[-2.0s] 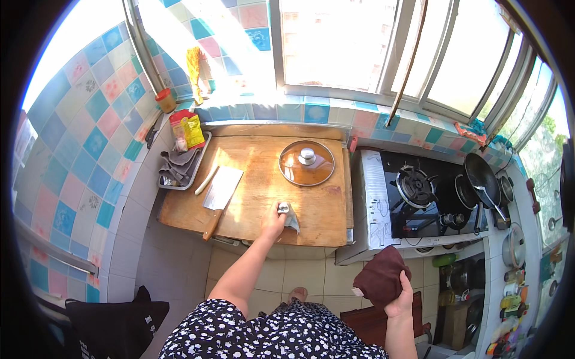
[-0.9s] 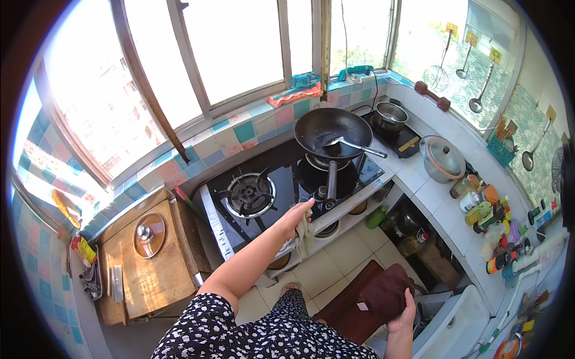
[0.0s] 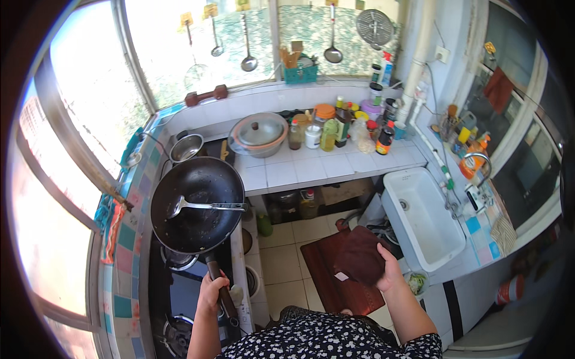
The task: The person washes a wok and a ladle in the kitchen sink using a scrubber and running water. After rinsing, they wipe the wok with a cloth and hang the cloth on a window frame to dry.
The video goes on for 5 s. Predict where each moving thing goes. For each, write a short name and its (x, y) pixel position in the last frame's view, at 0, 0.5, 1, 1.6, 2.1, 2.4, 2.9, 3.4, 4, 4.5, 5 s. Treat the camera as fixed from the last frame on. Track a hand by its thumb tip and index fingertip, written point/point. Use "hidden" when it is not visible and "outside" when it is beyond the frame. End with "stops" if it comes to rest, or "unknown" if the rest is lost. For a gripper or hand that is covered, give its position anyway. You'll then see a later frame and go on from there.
black wok: (198, 206) (373, 183) (433, 195) (435, 199) (423, 202) (417, 205) stops
metal spatula: (205, 206) (382, 191) (445, 199) (452, 194) (440, 196) (435, 200) (425, 209) (423, 215) (426, 210) (427, 208) (430, 205)
dark maroon cloth: (360, 257) (441, 256) (439, 248) (436, 238) stops
pale grey-green rag: (235, 294) (345, 270) (406, 251) (403, 223) (392, 214) (382, 213) (393, 195) (403, 175) (402, 172) (398, 158) (398, 157)
left hand: (226, 281)/(224, 275) (346, 255)/(344, 249) (411, 240)/(407, 238) (411, 217)/(409, 220) (396, 209)/(394, 212) (392, 210)/(389, 215) (388, 211)/(384, 214) (404, 165)/(404, 166) (402, 161)/(402, 162) (392, 148)/(391, 148) (429, 143)/(427, 138)
right hand: (378, 244)/(365, 242) (454, 254)/(450, 250) (447, 243)/(451, 237) (483, 203)/(486, 198) (488, 209)/(491, 199) (451, 221)/(453, 215) (429, 232)/(430, 227) (428, 237)/(429, 236) (421, 231)/(424, 232) stops

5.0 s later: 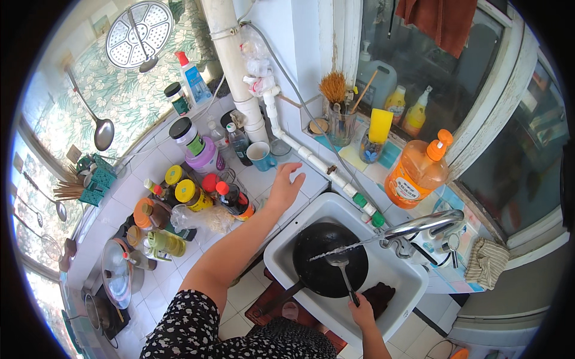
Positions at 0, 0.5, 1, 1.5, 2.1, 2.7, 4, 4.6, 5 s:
metal spatula: (345, 276) (343, 285) (339, 280) (333, 283) (338, 279) (328, 266) (367, 277) (342, 287) (343, 286)
brown bristle pot brush: (334, 90) (339, 84) (274, 124) (318, 249) (321, 257) (309, 254) (325, 267) (318, 275) (307, 264)
left hand: (304, 177)/(299, 165) (340, 81)/(336, 83) (278, 139)/(281, 106) (306, 267)/(311, 252) (303, 260)/(304, 257) (293, 262)/(295, 258) (312, 276)/(311, 272) (297, 290)/(298, 279) (299, 261)/(298, 257)
right hand: (350, 301)/(357, 294) (346, 310)/(353, 301) (344, 305)/(351, 295) (337, 307)/(344, 297) (340, 303)/(345, 290) (335, 289)/(336, 274) (369, 299)/(375, 291) (342, 313)/(349, 310) (339, 312)/(342, 310)

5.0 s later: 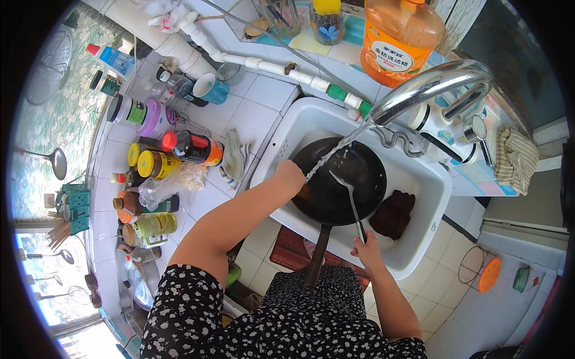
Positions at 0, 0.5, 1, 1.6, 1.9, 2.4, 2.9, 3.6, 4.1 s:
metal spatula: (353, 205) (367, 201) (369, 203) (379, 206) (384, 203) (382, 195) (387, 206) (355, 198) (346, 194)
brown bristle pot brush: (303, 190) (315, 156) (327, 175) (354, 175) (352, 179) (349, 185) (340, 179) (326, 171) (327, 184)
left hand: (292, 189)/(290, 185) (299, 175)/(297, 168) (307, 190)/(305, 182) (329, 190)/(333, 180) (340, 188)/(340, 179) (326, 197)/(330, 188) (337, 186)/(338, 178) (312, 194)/(313, 190) (306, 200)/(309, 192)
right hand: (355, 238)/(360, 235) (368, 237)/(373, 233) (374, 234)/(380, 226) (387, 237)/(393, 225) (394, 233)/(399, 222) (394, 222)/(398, 211) (400, 233)/(404, 222) (376, 219)/(376, 205) (362, 208)/(361, 195)

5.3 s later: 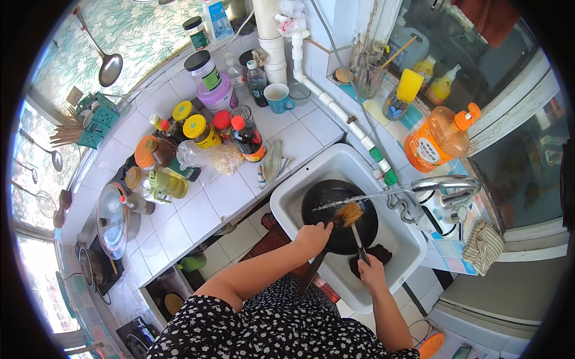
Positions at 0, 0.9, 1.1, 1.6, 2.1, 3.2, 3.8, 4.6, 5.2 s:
metal spatula: (356, 234) (353, 222) (358, 214) (362, 216) (354, 218) (351, 219) (345, 232) (349, 227) (349, 218)
brown bristle pot brush: (348, 215) (333, 193) (348, 199) (356, 213) (347, 213) (339, 206) (328, 195) (350, 206) (331, 195)
left hand: (317, 238)/(327, 223) (315, 217)/(315, 204) (322, 227)/(324, 212) (322, 235)/(328, 220) (316, 234)/(328, 218) (311, 222)/(316, 213) (313, 216)/(313, 211) (324, 220)/(329, 211) (313, 209)/(315, 203)
right hand: (359, 261)/(359, 263) (364, 249)/(365, 255) (364, 235)/(366, 241) (365, 233)/(367, 238) (362, 236)/(363, 231) (358, 242)/(364, 234) (355, 252)/(357, 245) (361, 252)/(358, 249) (370, 246)/(367, 233)

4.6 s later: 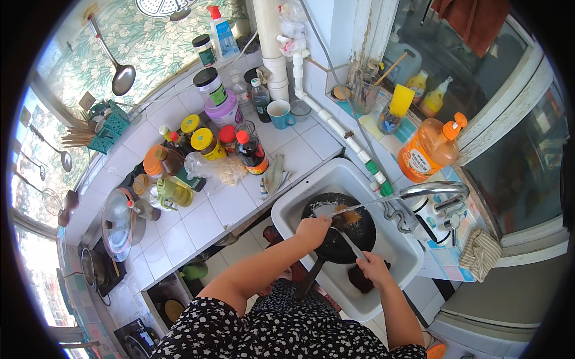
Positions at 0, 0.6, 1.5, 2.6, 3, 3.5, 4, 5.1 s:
metal spatula: (346, 237) (346, 228) (352, 225) (350, 211) (352, 208) (354, 223) (358, 227) (367, 230)
brown bristle pot brush: (347, 216) (328, 206) (340, 217) (333, 206) (352, 219) (336, 204) (343, 209) (310, 214)
left hand: (322, 230)/(326, 222) (311, 220)/(314, 214) (320, 239)/(327, 227) (320, 232)/(324, 219) (330, 239)/(334, 226) (314, 224)/(320, 210) (322, 230)/(326, 218) (303, 231)/(303, 227)
right hand: (357, 261)/(355, 258) (366, 255)/(364, 243) (365, 242)/(371, 239) (364, 227)/(369, 223) (371, 230)/(375, 223) (376, 244)/(380, 236) (375, 247)/(380, 239) (379, 254)/(385, 249)

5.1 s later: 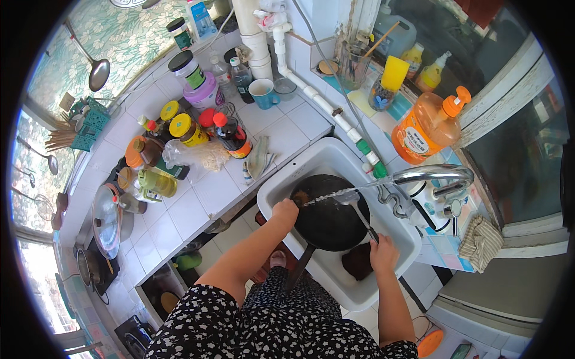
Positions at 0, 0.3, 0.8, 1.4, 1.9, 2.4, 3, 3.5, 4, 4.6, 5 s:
metal spatula: (360, 215) (368, 220) (372, 224) (372, 226) (368, 225) (369, 223) (366, 225) (364, 219) (366, 225) (366, 224) (373, 226)
brown bristle pot brush: (299, 197) (346, 227) (358, 229) (356, 224) (328, 243) (311, 227) (340, 210) (321, 244) (318, 230) (304, 229) (342, 207)
left hand: (292, 216)/(292, 212) (324, 234)/(326, 227) (333, 240)/(340, 230) (336, 238)/(341, 229) (317, 242)/(317, 240) (303, 236)/(303, 231) (322, 225)/(328, 214) (311, 246)/(312, 242) (308, 241)/(309, 239) (292, 232)/(292, 229) (326, 221)/(327, 211)

